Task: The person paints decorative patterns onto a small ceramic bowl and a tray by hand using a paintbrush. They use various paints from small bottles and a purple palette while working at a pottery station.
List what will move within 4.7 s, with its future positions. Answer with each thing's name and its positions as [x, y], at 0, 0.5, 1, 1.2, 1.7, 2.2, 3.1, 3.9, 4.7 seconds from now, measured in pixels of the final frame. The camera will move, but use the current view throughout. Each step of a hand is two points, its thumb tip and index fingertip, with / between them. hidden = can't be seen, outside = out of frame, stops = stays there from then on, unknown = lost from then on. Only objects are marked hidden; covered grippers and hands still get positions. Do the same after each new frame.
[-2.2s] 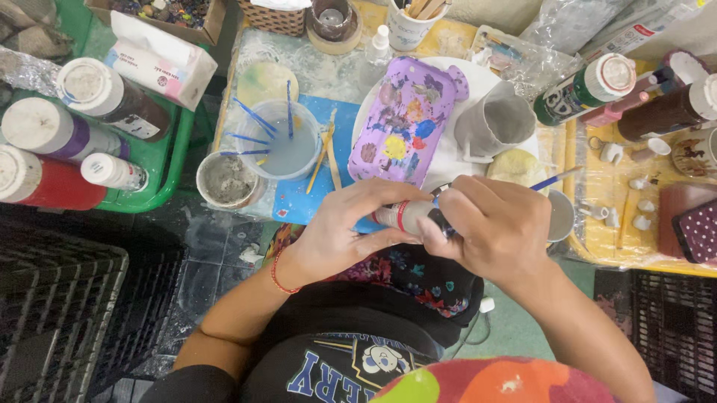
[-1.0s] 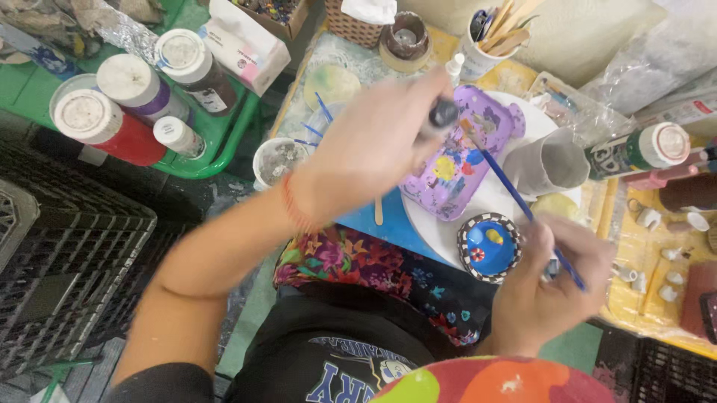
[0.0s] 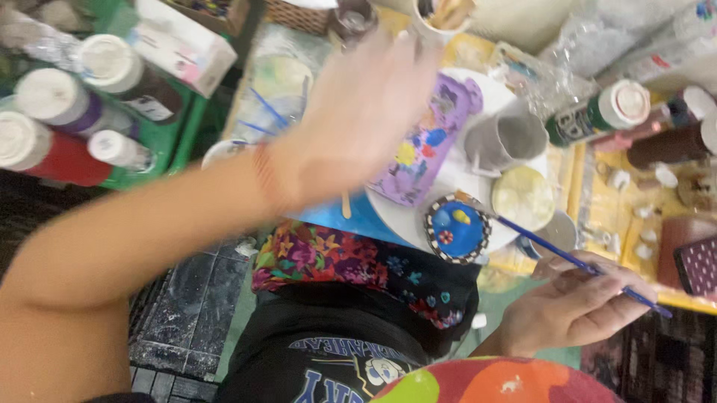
long blue paintbrush: [563, 255] [532, 297] [521, 289] [538, 307] [539, 318] [534, 327] [487, 337] [517, 359] [538, 320]
blue bowl with checkered rim: [457, 228] [457, 228] [472, 238] [470, 238] [472, 244] stops
left hand: [395, 107]/[408, 71] [468, 294]/[465, 206] [470, 283]/[462, 202] [467, 281]/[461, 203] [462, 281]/[463, 227] [463, 280]/[463, 229] [460, 283]/[461, 232] [462, 283]/[462, 238] [451, 292]/[476, 236]
right hand: [614, 279]/[606, 267] [580, 324]/[570, 320] [569, 314]/[560, 312] [582, 332]/[576, 326] [587, 346]/[579, 341] [580, 356]/[582, 352] [525, 376]/[523, 360] [558, 395]/[553, 385] [589, 341]/[585, 337]

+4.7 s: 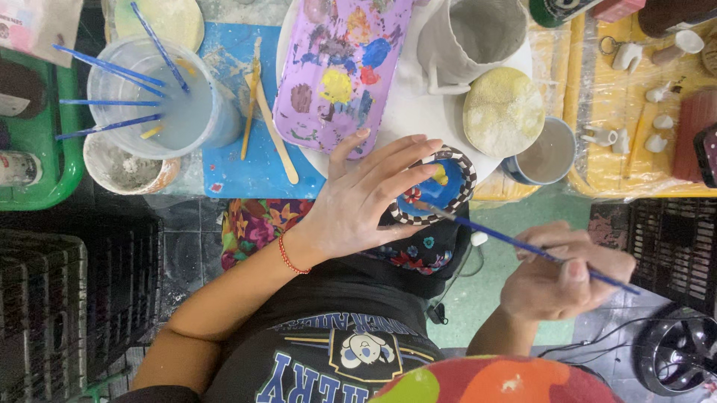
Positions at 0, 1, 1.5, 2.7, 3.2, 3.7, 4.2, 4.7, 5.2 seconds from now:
long blue paintbrush: [523, 245] [538, 250] [505, 269] [522, 231] [524, 249] [543, 265] [551, 254] [520, 242] [531, 255]
blue bowl with checkered rim: [431, 186] [429, 187] [428, 188] [427, 189] [426, 188] [426, 191] [423, 194] stops
right hand: [584, 263]/[580, 253] [597, 266]/[590, 255] [553, 294]/[559, 279] [574, 237]/[566, 230] [575, 267]/[576, 257] [600, 280]/[593, 268] [610, 259]/[603, 246] [575, 249]/[568, 239] [564, 264]/[566, 272]

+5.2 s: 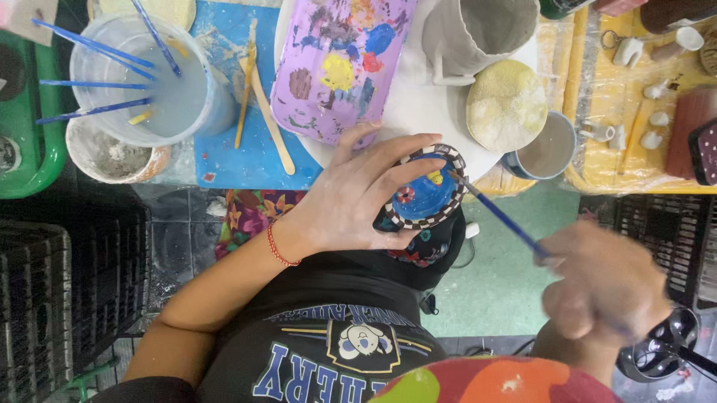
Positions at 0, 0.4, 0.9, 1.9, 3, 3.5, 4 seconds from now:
long blue paintbrush: [536, 247] [487, 285] [485, 282] [547, 290] [499, 292] [460, 302] [522, 294]
blue bowl with checkered rim: [423, 187] [421, 187] [423, 187] [418, 237] [404, 208] [400, 219] [399, 219]
left hand: [415, 229]/[435, 162] [416, 222]/[440, 175] [413, 203]/[447, 187] [397, 297]/[424, 172] [353, 179]/[399, 195] [347, 233]/[431, 166] [338, 221]/[431, 168]
right hand: [569, 257]/[571, 265] [498, 308]/[493, 301] [492, 301]/[506, 310] [579, 314]/[611, 305] [496, 334]/[511, 322] [470, 345]/[490, 344] [523, 308]/[529, 297]

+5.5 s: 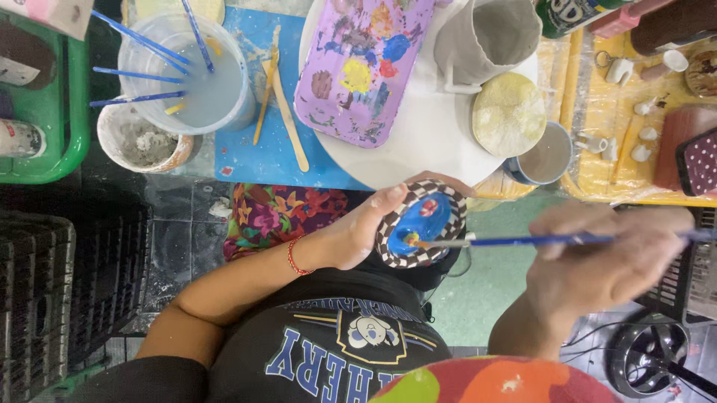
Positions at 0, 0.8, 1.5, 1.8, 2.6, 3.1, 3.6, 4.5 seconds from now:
long blue paintbrush: [555, 240] [560, 253] [551, 292] [554, 292] [495, 279] [484, 282] [536, 250] [525, 235]
blue bowl with checkered rim: [421, 224] [415, 227] [416, 217] [412, 215] [419, 211] stops
left hand: [405, 182]/[463, 193] [408, 185]/[461, 196] [379, 171]/[414, 194] [370, 173]/[410, 194] [372, 191]/[417, 190] [371, 190]/[417, 186] [366, 186]/[410, 187] [379, 185]/[441, 159]
right hand: [610, 239]/[638, 229] [602, 258]/[653, 254] [540, 276]/[620, 315] [571, 272]/[629, 330] [518, 303]/[573, 322] [544, 337]/[588, 331] [595, 270]/[630, 259] [558, 213]/[543, 233]

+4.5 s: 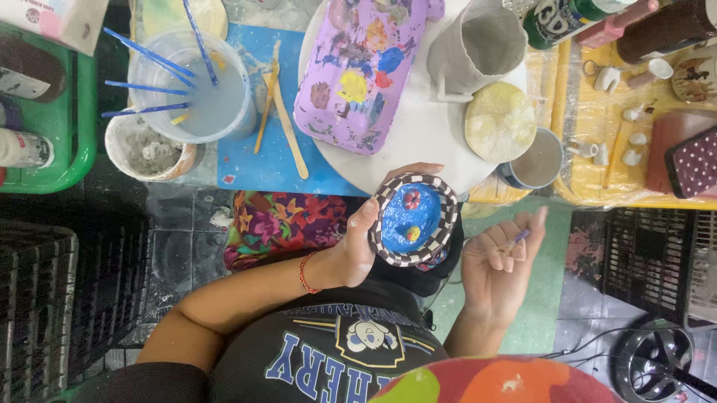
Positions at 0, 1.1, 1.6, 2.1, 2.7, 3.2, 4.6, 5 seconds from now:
long blue paintbrush: [516, 241] [302, 86] [264, 70] [249, 73] [195, 67] [184, 79] [473, 52] [551, 169]
blue bowl with checkered rim: [412, 218] [370, 212] [365, 204] [368, 200] [368, 202] [373, 199] [368, 201] [374, 216]
left hand: [373, 194]/[433, 169] [321, 180]/[370, 184] [314, 174]/[366, 175] [319, 173]/[366, 173] [321, 172]/[368, 171] [325, 175]/[366, 177] [320, 176]/[364, 181] [331, 183]/[397, 175]
right hand: [547, 219]/[534, 238] [314, 79]/[332, 76] [262, 51]/[287, 58] [251, 70]/[275, 66] [175, 75]/[200, 55] [175, 104]/[189, 81] [554, 41]/[555, 37] [585, 201]/[574, 207]

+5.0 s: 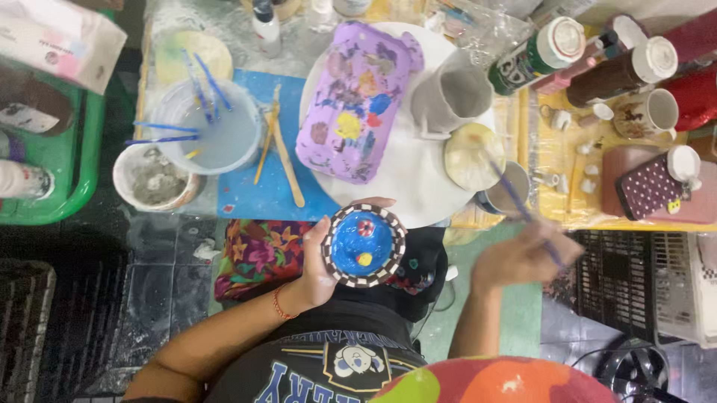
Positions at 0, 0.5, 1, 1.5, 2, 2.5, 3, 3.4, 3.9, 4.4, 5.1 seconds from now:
long blue paintbrush: [516, 199] [500, 202] [480, 202] [482, 201] [497, 210] [510, 263] [478, 266] [494, 287] [478, 266] [491, 276] [491, 254]
blue bowl with checkered rim: [363, 245] [368, 248] [369, 244] [386, 227] [390, 208] stops
left hand: [323, 215]/[382, 207] [329, 218]/[391, 206] [329, 212]/[392, 201] [343, 200]/[406, 184] [350, 191]/[407, 166] [363, 189]/[408, 181] [362, 192]/[420, 177] [364, 187]/[426, 173] [363, 183]/[422, 171] [356, 181]/[396, 190] [357, 182]/[399, 187]
right hand: [547, 226]/[539, 232] [517, 214]/[511, 224] [479, 216]/[486, 217] [482, 219]/[492, 218] [523, 230]/[520, 235] [567, 290]/[539, 274] [529, 293]/[516, 281] [546, 327]/[532, 301] [539, 287]/[513, 275] [552, 302]/[523, 287] [552, 266]/[524, 263]

